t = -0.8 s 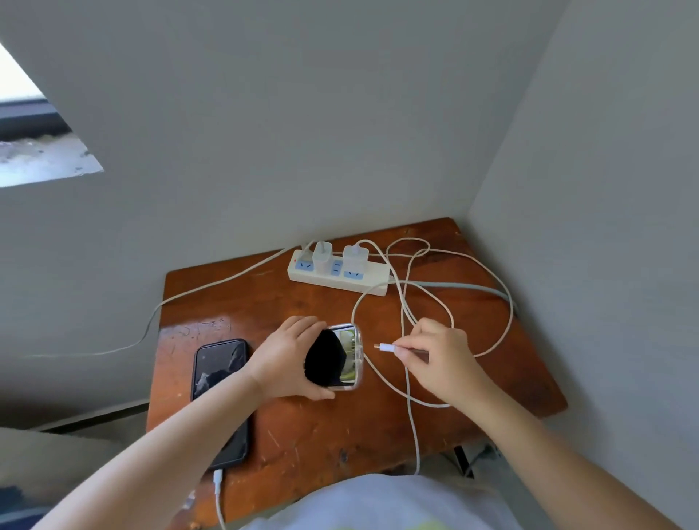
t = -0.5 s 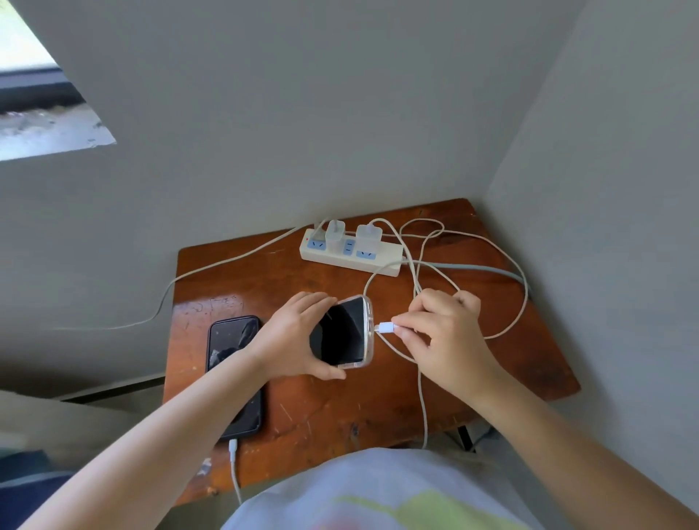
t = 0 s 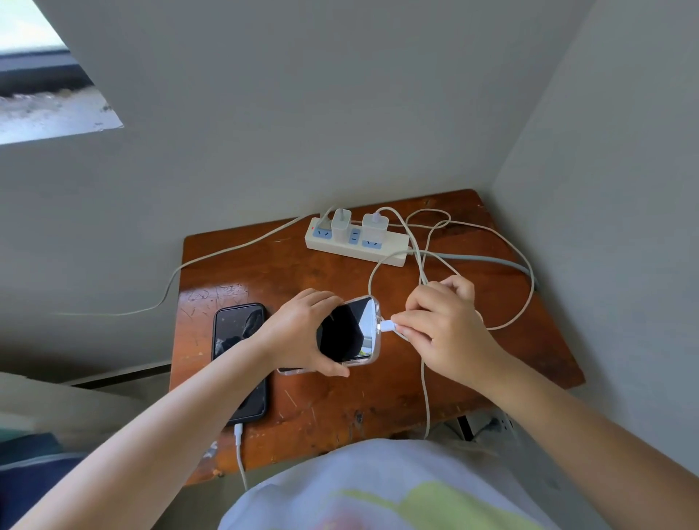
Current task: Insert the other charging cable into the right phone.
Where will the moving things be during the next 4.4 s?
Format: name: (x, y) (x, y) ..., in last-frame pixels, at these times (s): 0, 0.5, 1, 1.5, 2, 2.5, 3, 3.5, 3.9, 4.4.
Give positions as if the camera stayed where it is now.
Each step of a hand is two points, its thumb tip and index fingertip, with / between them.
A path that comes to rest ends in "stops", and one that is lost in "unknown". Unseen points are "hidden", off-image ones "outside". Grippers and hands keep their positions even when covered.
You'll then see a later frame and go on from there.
smartphone in clear case: (330, 335) (338, 345) (360, 339) (354, 329) (328, 339) (308, 351) stops
white charging cable: (390, 326) (398, 330) (413, 331) (396, 370) (329, 413) stops
left hand: (351, 369)/(344, 299) (363, 377)/(355, 306) (377, 381)/(368, 310) (343, 372)/(369, 313) (316, 368)/(350, 345) (302, 367)/(342, 335) (262, 363)/(241, 332) (294, 355)/(284, 323) (315, 347)/(304, 316) (316, 345)/(304, 315)
right hand: (405, 326)/(400, 324) (413, 328)/(408, 326) (419, 333)/(415, 329) (426, 386)/(429, 383) (395, 358)/(394, 334) (402, 357)/(395, 336) (404, 358)/(397, 339) stops

